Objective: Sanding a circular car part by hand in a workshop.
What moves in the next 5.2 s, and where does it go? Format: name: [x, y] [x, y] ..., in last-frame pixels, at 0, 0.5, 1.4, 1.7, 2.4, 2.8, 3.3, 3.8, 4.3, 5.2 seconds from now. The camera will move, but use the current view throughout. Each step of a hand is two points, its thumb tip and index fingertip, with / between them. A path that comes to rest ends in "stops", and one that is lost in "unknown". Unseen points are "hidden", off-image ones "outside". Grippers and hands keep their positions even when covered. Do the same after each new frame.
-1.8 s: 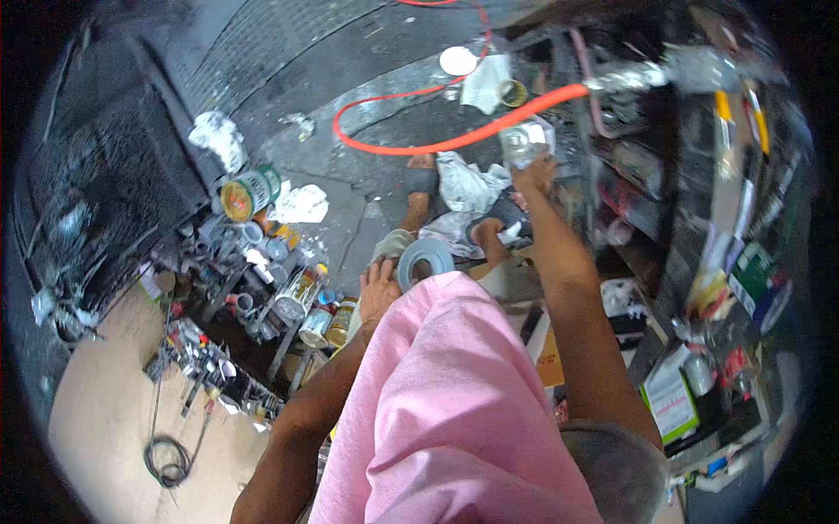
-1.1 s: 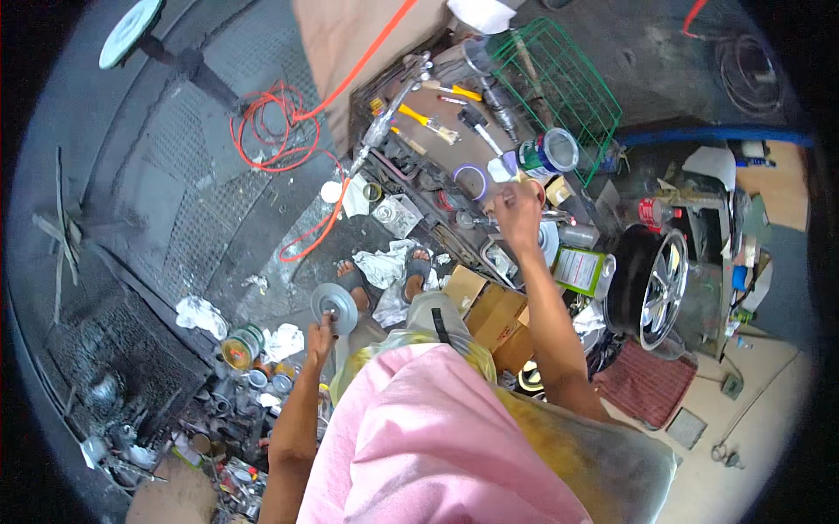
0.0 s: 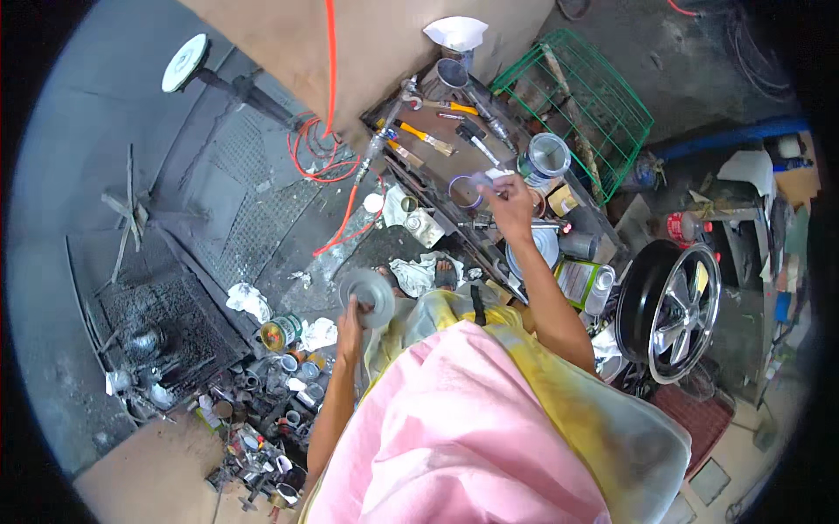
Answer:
gray ring-shaped car part: [366, 297] [381, 287] [355, 276] [359, 278] [342, 280] [333, 279] [334, 276] [344, 284] [341, 294] [344, 292]
small purple sandpaper piece: [488, 193] [433, 275] [373, 328] [384, 299] [355, 313] [338, 321] [316, 320] [367, 296] [365, 310] [289, 342]
left hand: [351, 295]/[371, 310] [320, 283]/[365, 284] [299, 281]/[352, 236] [300, 281]/[351, 234] [287, 281]/[327, 247] [279, 283]/[325, 242] [278, 287]/[317, 251] [300, 283]/[338, 249] [286, 292]/[327, 256] [288, 309]/[312, 282]
right hand: [481, 187]/[494, 173] [433, 278]/[440, 274] [400, 332]/[373, 325] [402, 307]/[382, 296] [338, 287]/[315, 269] [361, 324]/[331, 318] [342, 322]/[315, 313] [385, 304]/[362, 293] [380, 315]/[359, 307] [320, 348]/[294, 343]

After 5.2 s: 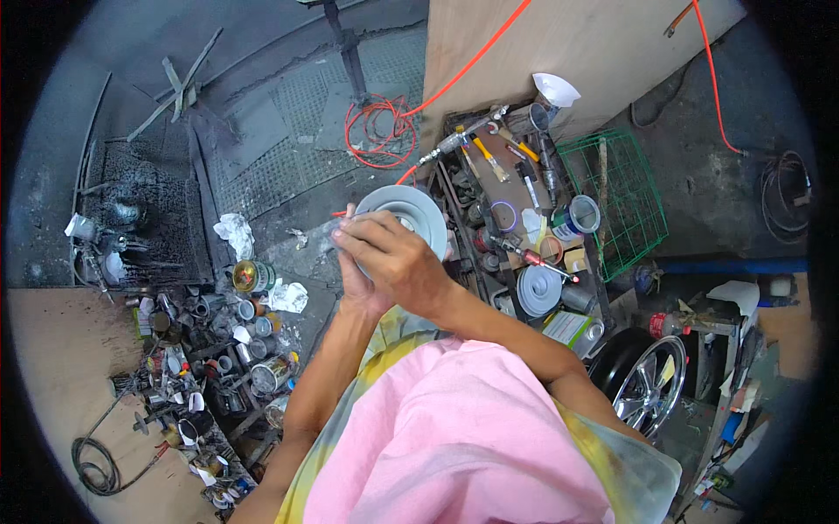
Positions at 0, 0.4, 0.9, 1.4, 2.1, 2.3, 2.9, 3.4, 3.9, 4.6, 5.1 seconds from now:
gray ring-shaped car part: [401, 228] [376, 219] [380, 221] [380, 226] [400, 225] [410, 229] [415, 233] [418, 236] [425, 241] [415, 188] [409, 191]
small purple sandpaper piece: [340, 236] [374, 262] [412, 212] [379, 273] [463, 247] [474, 249] [474, 260] [482, 250] [480, 195] [384, 232] [378, 230]
left hand: [337, 218]/[379, 203] [322, 197]/[376, 180] [330, 198]/[380, 184] [329, 204]/[378, 194] [344, 189]/[394, 191] [359, 198]/[393, 209] [397, 209]/[406, 208] [391, 206]/[405, 208] [383, 205]/[422, 220] [348, 173]/[397, 159] [350, 178]/[386, 152]
right hand: [361, 260]/[345, 238] [397, 279]/[374, 257] [420, 230]/[410, 208] [399, 284]/[380, 268] [447, 230]/[448, 211] [456, 236]/[458, 215] [459, 249]/[466, 234] [465, 238]/[468, 225] [463, 204]/[463, 187] [405, 257]/[388, 223] [399, 249]/[385, 217]

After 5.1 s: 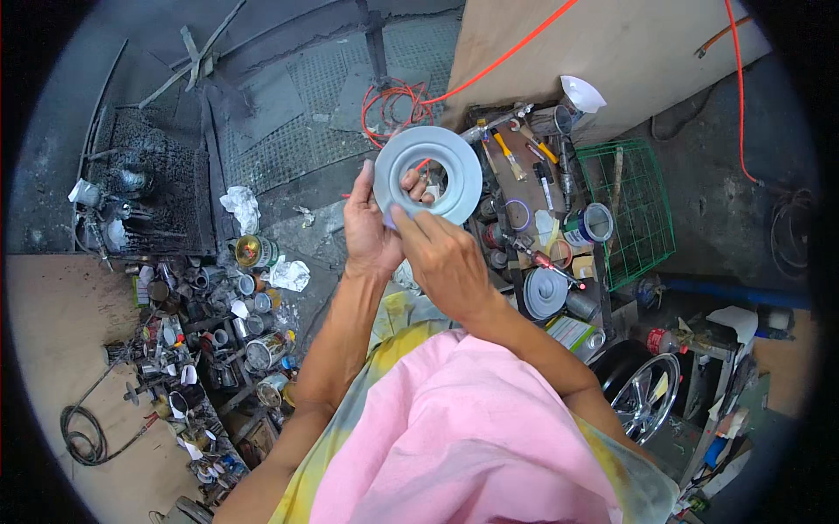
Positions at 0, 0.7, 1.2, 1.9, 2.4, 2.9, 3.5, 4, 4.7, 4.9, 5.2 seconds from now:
gray ring-shaped car part: [427, 179] [413, 194] [418, 200] [421, 199] [406, 207] [386, 192] [419, 203] [411, 201] [415, 213] [415, 209] [432, 220]
small purple sandpaper piece: [392, 217] [382, 229] [387, 233] [384, 216] hidden hidden [413, 196] [439, 200] [450, 176] [439, 214] [465, 189]
left hand: [367, 161]/[407, 137] [354, 183]/[391, 182] [364, 184]/[399, 181] [365, 183]/[404, 172] [363, 186]/[395, 193] [333, 174]/[367, 178] [426, 207]/[430, 179] [405, 194]/[406, 171] [404, 209]/[409, 195] [402, 209]/[404, 188] [417, 222]/[417, 213]
right hand: [412, 239]/[401, 204] [399, 250]/[385, 218] [408, 258]/[393, 230] [403, 235]/[389, 202] [410, 201]/[402, 171] [456, 240]/[447, 222] [438, 207]/[424, 180] [434, 203]/[427, 199] [448, 187]/[450, 164] [433, 211]/[432, 202] [465, 197]/[462, 186]

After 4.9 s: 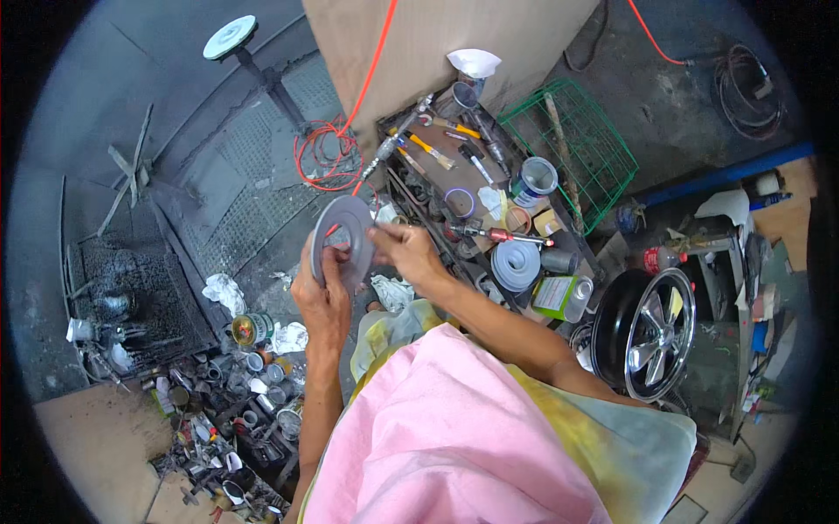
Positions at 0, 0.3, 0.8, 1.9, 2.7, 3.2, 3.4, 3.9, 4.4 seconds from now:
gray ring-shaped car part: [342, 244] [360, 248] [344, 224] [287, 235] [210, 296] [169, 358] [168, 361] [159, 358] [158, 353]
small purple sandpaper piece: [376, 237] [381, 207] [367, 258] [382, 231] [233, 305] [189, 362] [154, 357] [172, 354] [173, 351]
left hand: [330, 250]/[326, 230] [346, 255]/[346, 246] [329, 234]/[333, 232] [223, 249]/[271, 257] [180, 331]/[202, 279] [156, 374]/[162, 335] [157, 382]/[159, 345] [148, 377]/[145, 344] [143, 372]/[146, 337]
right hand: [368, 237]/[367, 229] [383, 214]/[379, 205] [369, 242]/[358, 243] [383, 231]/[382, 223] [244, 307]/[227, 301] [192, 368]/[189, 362] [156, 365]/[158, 363] [177, 349]/[168, 357] [180, 351]/[170, 349]

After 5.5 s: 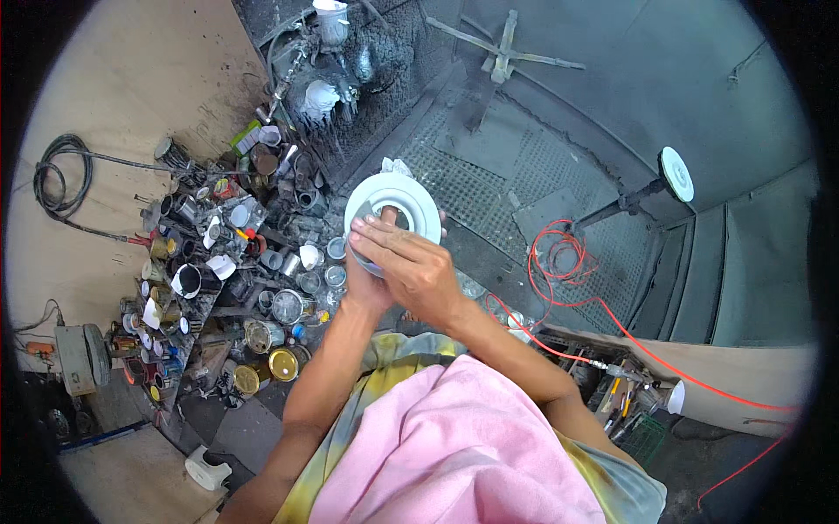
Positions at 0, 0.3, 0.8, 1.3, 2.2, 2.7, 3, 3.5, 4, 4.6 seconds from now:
gray ring-shaped car part: [392, 220] [392, 224] [376, 219] [379, 212] [355, 220] [386, 237] [401, 244] [474, 202] [616, 166] [670, 188]
small purple sandpaper piece: [363, 220] [353, 234] [405, 238] [401, 245] [462, 245] [463, 298] [482, 295] [513, 256] [618, 227] [655, 222]
left hand: [362, 212]/[404, 192] [356, 215]/[393, 199] [344, 202]/[384, 179] [345, 196]/[392, 176] [308, 198]/[365, 180] [366, 212]/[382, 220] [389, 218]/[387, 229] [462, 197]/[461, 195] [616, 142]/[606, 150] [682, 187]/[678, 187]
right hand: [396, 231]/[381, 203] [374, 257]/[357, 235] [414, 255]/[398, 236] [412, 269]/[398, 251] [457, 253]/[457, 236] [443, 291]/[464, 299] [469, 285]/[470, 302] [507, 245]/[506, 243] [618, 218]/[619, 222] [658, 217]/[654, 226]

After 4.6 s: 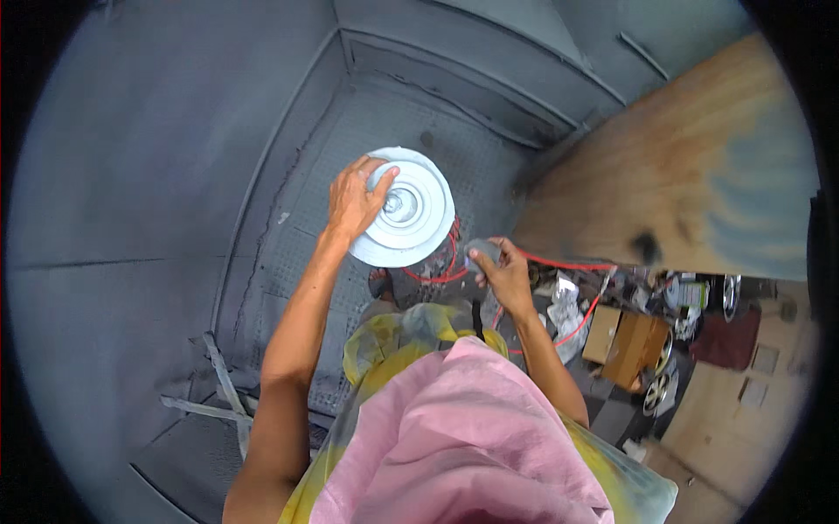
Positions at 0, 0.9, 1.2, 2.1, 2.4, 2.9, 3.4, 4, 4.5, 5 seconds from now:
gray ring-shaped car part: [402, 203] [390, 202] [383, 203] [370, 202] [372, 201] [395, 201] [398, 206] [396, 211] stops
small purple sandpaper piece: [480, 254] [422, 190] [455, 221] [437, 255] [491, 262] [475, 259] [458, 228] [436, 225] [430, 209] [430, 222]
left hand: [397, 171]/[387, 167] [407, 172]/[390, 163] [360, 160]/[346, 153] [376, 136]/[357, 125] [349, 175]/[348, 169] [379, 158]/[385, 152] [417, 179]/[398, 166] [419, 185]/[397, 165] [423, 190]/[402, 169] [422, 188]/[403, 169]
right hand: [473, 250]/[479, 249] [423, 193]/[437, 185] [449, 210]/[455, 216] [440, 258]/[441, 259] [493, 269]/[486, 265] [466, 273]/[475, 263] [455, 242]/[455, 224] [449, 246]/[436, 221] [445, 231]/[434, 210] [443, 242]/[431, 219]

